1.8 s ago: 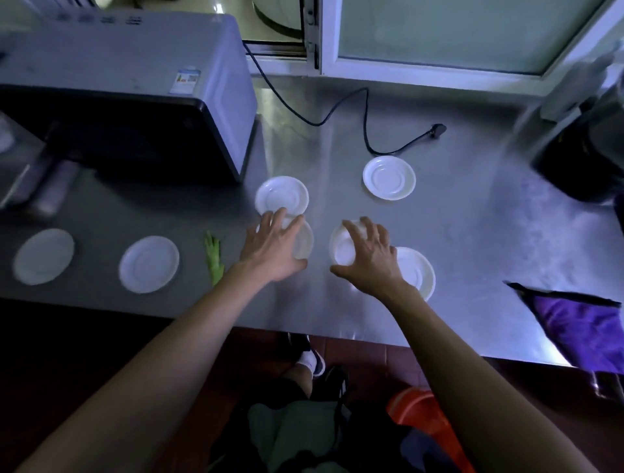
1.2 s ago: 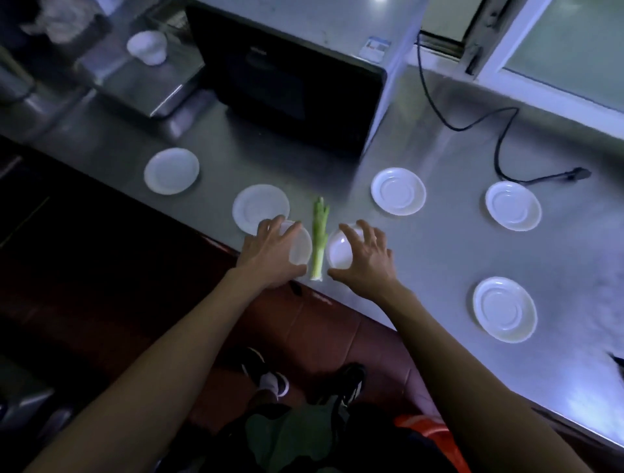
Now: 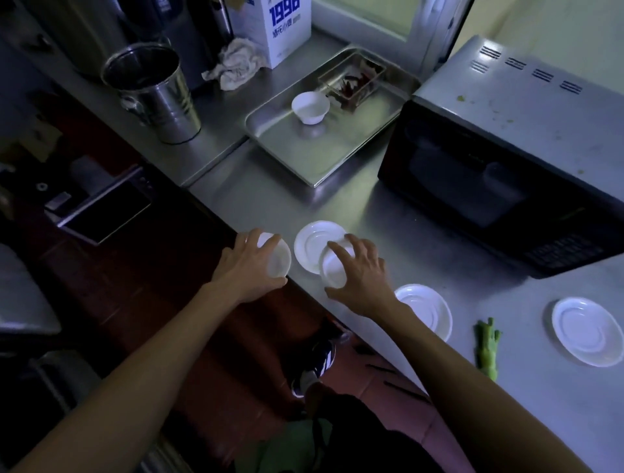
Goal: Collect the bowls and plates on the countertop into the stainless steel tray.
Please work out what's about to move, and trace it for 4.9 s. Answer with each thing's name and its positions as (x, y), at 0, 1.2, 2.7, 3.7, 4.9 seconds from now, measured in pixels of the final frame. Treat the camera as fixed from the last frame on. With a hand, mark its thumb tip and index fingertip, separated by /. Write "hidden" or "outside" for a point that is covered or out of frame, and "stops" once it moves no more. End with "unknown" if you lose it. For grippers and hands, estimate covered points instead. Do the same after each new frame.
small white bowl: (270, 256) (302, 138) (314, 105) (295, 87) hidden
small white bowl: (340, 263) (348, 163) (343, 125) (310, 106) (309, 106)
left hand: (287, 279)/(277, 235) (306, 162)/(310, 126) (316, 119)/(326, 93) (288, 92)/(292, 85) (286, 90)/(294, 81)
right hand: (327, 293)/(332, 243) (329, 172)/(346, 136) (322, 119)/(347, 98) (294, 102)/(317, 81) (299, 117)/(322, 103)

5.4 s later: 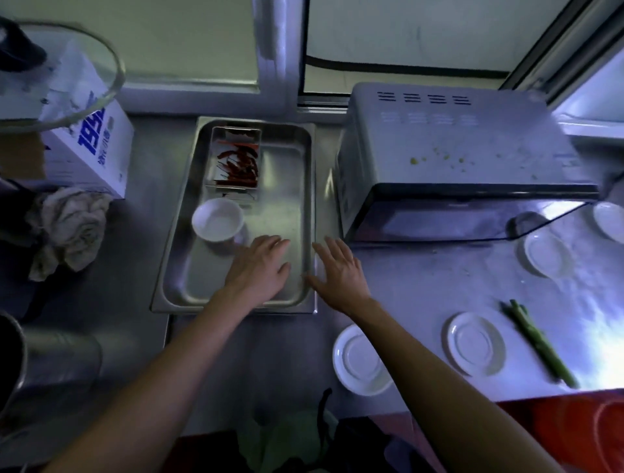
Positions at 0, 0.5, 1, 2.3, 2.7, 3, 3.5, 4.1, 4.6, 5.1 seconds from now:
small white plate: (362, 360) (362, 360) (369, 358) (404, 338) (420, 349) (425, 358) (382, 368) (258, 409) (230, 359) (257, 296)
small white plate: (476, 344) (476, 344) (476, 344) (476, 344) (473, 344) (470, 342) (441, 333) (354, 356) (321, 320) (322, 277)
left hand: (287, 263)/(285, 239) (364, 334)/(363, 302) (385, 396)/(380, 347) (427, 376)/(422, 318) (443, 384)/(435, 324) (449, 391)/(433, 331) (408, 395)/(385, 334) (298, 420)/(264, 358) (270, 371)/(236, 310) (285, 318)/(261, 262)
right hand: (307, 274)/(316, 242) (387, 341)/(396, 306) (414, 401)/(420, 360) (450, 360)/(457, 324) (455, 370)/(467, 314) (456, 372)/(461, 316) (429, 372)/(431, 308) (338, 404)/(339, 329) (303, 364)/(306, 291) (302, 312)/(315, 253)

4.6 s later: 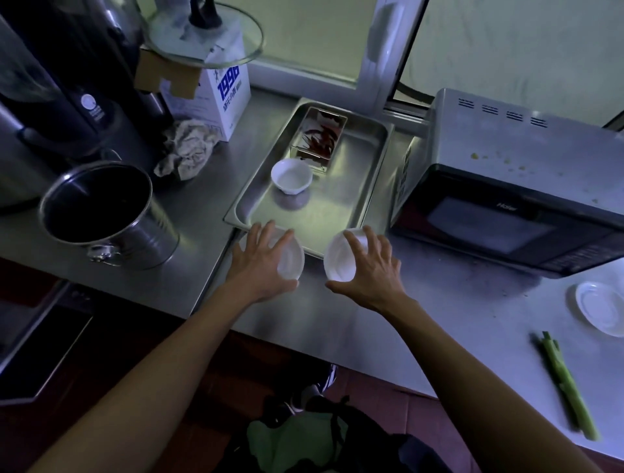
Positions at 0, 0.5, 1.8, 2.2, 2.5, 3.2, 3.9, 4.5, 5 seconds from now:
small white plate: (275, 257) (311, 222) (325, 211) (306, 203) hidden hidden hidden hidden hidden
small white plate: (353, 258) (362, 234) (369, 240) (329, 208) (316, 217) (315, 224) (315, 222) (315, 222) hidden
left hand: (298, 285)/(289, 229) (322, 256)/(317, 208) (331, 236)/(333, 209) (292, 219)/(294, 207) (271, 216)/(274, 201) (276, 209)/(282, 195) (372, 236)/(383, 218) (555, 406)/(568, 382) outside
right hand: (327, 287)/(348, 233) (338, 253)/(363, 213) (342, 246)/(374, 214) (305, 217)/(331, 184) (295, 228)/(314, 194) (299, 220)/(319, 199) (396, 257)/(420, 244) (598, 469)/outside outside

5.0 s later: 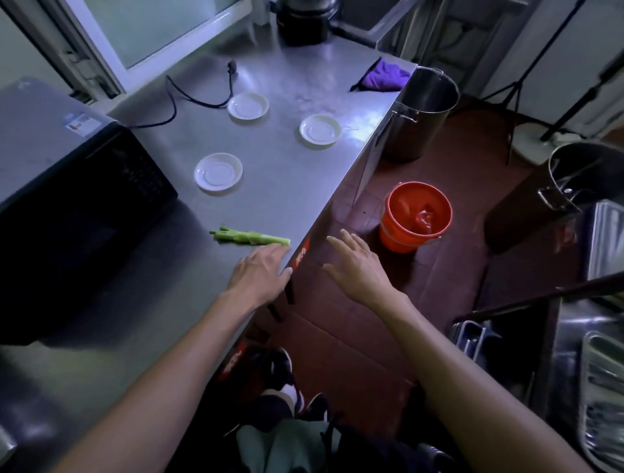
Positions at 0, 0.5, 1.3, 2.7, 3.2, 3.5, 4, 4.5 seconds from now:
small white plate: (218, 172) (218, 172) (219, 171) (270, 142) (269, 147) (254, 160) (237, 243) (242, 411)
small white plate: (320, 130) (320, 130) (320, 130) (317, 127) (311, 130) (291, 133) (268, 180) (251, 289)
left hand: (290, 266)/(286, 242) (273, 213)/(269, 197) (238, 174)/(215, 157) (294, 143)/(274, 119) (294, 146)/(271, 122) (282, 156)/(252, 133) (276, 226)/(223, 211) (290, 360)/(211, 390)
right hand: (326, 265)/(331, 234) (304, 210)/(305, 187) (258, 165)/(252, 151) (306, 142)/(302, 118) (306, 147)/(297, 120) (290, 152)/(274, 125) (282, 208)/(243, 176) (281, 319)/(214, 301)

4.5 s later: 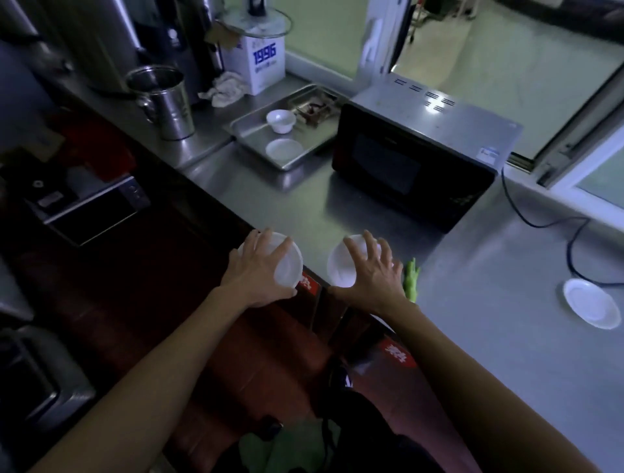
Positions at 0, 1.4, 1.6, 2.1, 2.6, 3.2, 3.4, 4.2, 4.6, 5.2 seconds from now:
small white plate: (272, 261) (231, 158) (253, 151) (273, 126) (280, 132) (288, 143) (287, 143) (270, 136) hidden hidden
small white plate: (357, 264) (295, 163) (310, 166) (311, 149) (305, 155) (306, 156) (305, 154) (286, 135) (286, 151) (289, 148)
left hand: (298, 294)/(290, 236) (250, 187)/(244, 148) (269, 180)/(266, 146) (281, 153)/(289, 126) (282, 157)/(299, 136) (287, 165)/(306, 148) (286, 164)/(305, 147) (260, 139)/(268, 131) stops
right hand: (331, 291)/(348, 239) (275, 182)/(289, 149) (288, 180)/(306, 151) (290, 157)/(313, 135) (282, 156)/(312, 143) (282, 150)/(314, 147) (281, 148)/(313, 143) (266, 135)/(292, 121) (265, 150)/(289, 138) (270, 145)/(293, 135)

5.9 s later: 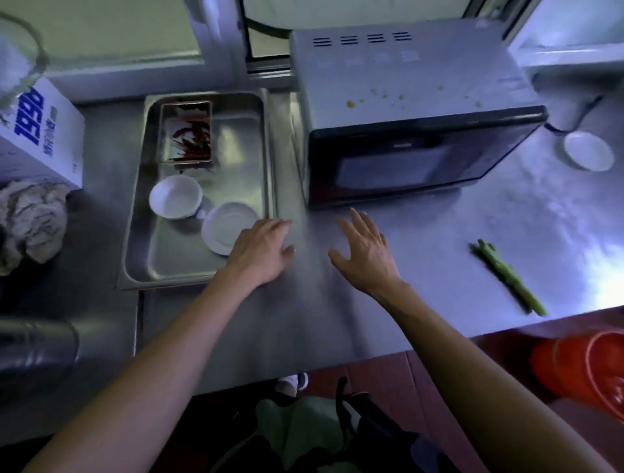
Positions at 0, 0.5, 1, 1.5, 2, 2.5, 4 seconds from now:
small white plate: (588, 151) (588, 151) (588, 151) (588, 151) (588, 151) (588, 151) (565, 181)
left hand: (292, 246)/(289, 222) (488, 299)/(486, 267) outside outside (621, 225)/(613, 206) (590, 179)/(575, 165) (566, 195)/(539, 187)
right hand: (332, 250)/(340, 215) (546, 340)/(563, 306) outside outside outside (607, 191)/(613, 167) (565, 204)/(554, 164)

